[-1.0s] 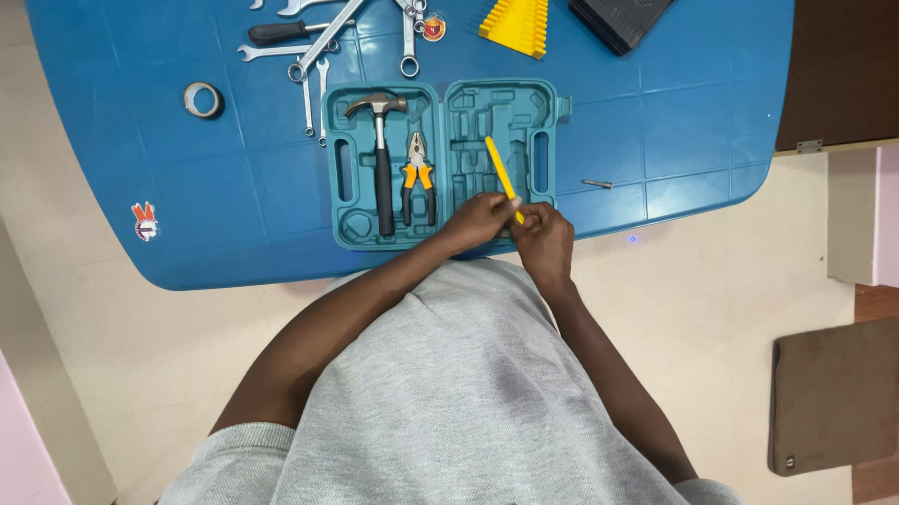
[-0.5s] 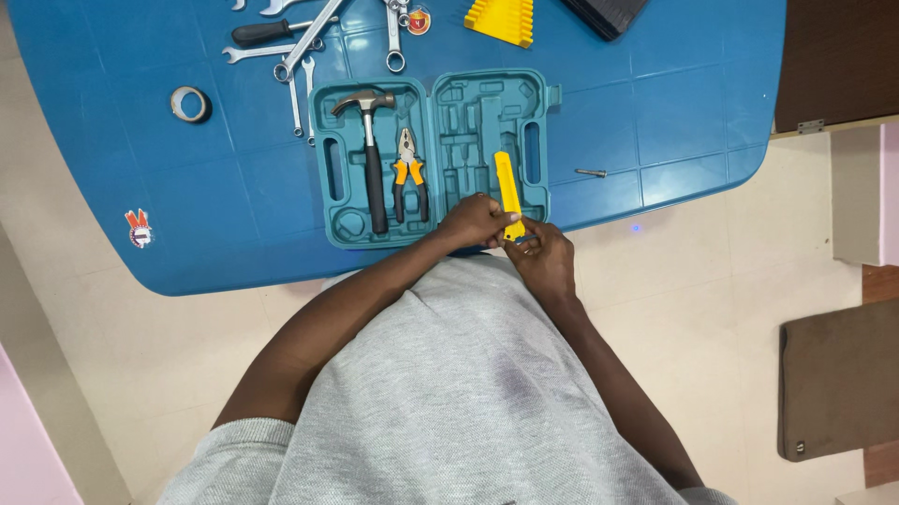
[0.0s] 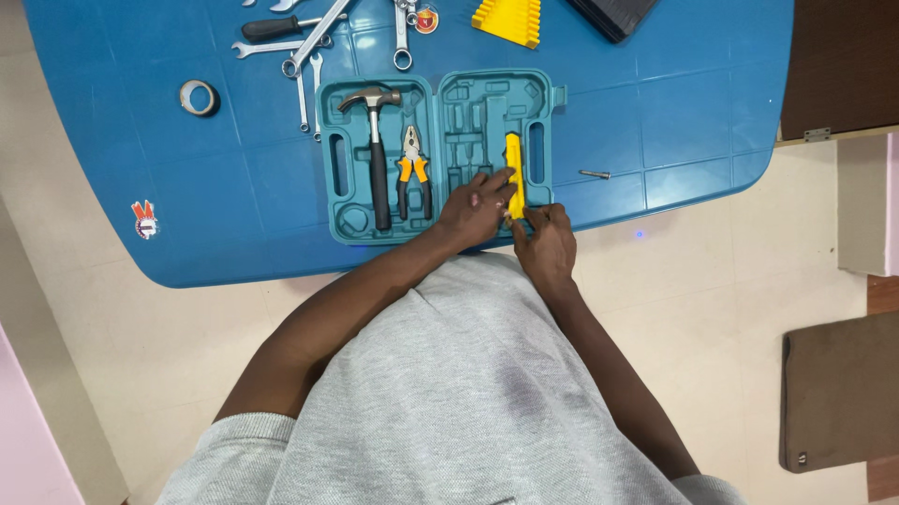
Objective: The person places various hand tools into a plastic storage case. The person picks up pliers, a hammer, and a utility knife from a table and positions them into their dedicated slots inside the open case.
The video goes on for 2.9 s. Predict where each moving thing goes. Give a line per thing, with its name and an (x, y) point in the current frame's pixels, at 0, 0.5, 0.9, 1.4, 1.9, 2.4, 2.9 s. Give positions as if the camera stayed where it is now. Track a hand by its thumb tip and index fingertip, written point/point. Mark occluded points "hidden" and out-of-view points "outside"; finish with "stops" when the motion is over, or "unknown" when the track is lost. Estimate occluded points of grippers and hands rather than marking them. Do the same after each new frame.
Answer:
left hand: (504, 212)/(515, 180) (498, 213)/(509, 190) (499, 220)/(501, 199) (443, 204)/(435, 169) (372, 227)/(369, 201) (338, 227)/(348, 212) (340, 217)/(350, 210)
right hand: (512, 225)/(528, 211) (517, 217)/(528, 218) (512, 219)/(526, 221) (453, 248)/(464, 232) (380, 240)/(392, 231) (341, 234)/(356, 228) (349, 231)/(357, 229)

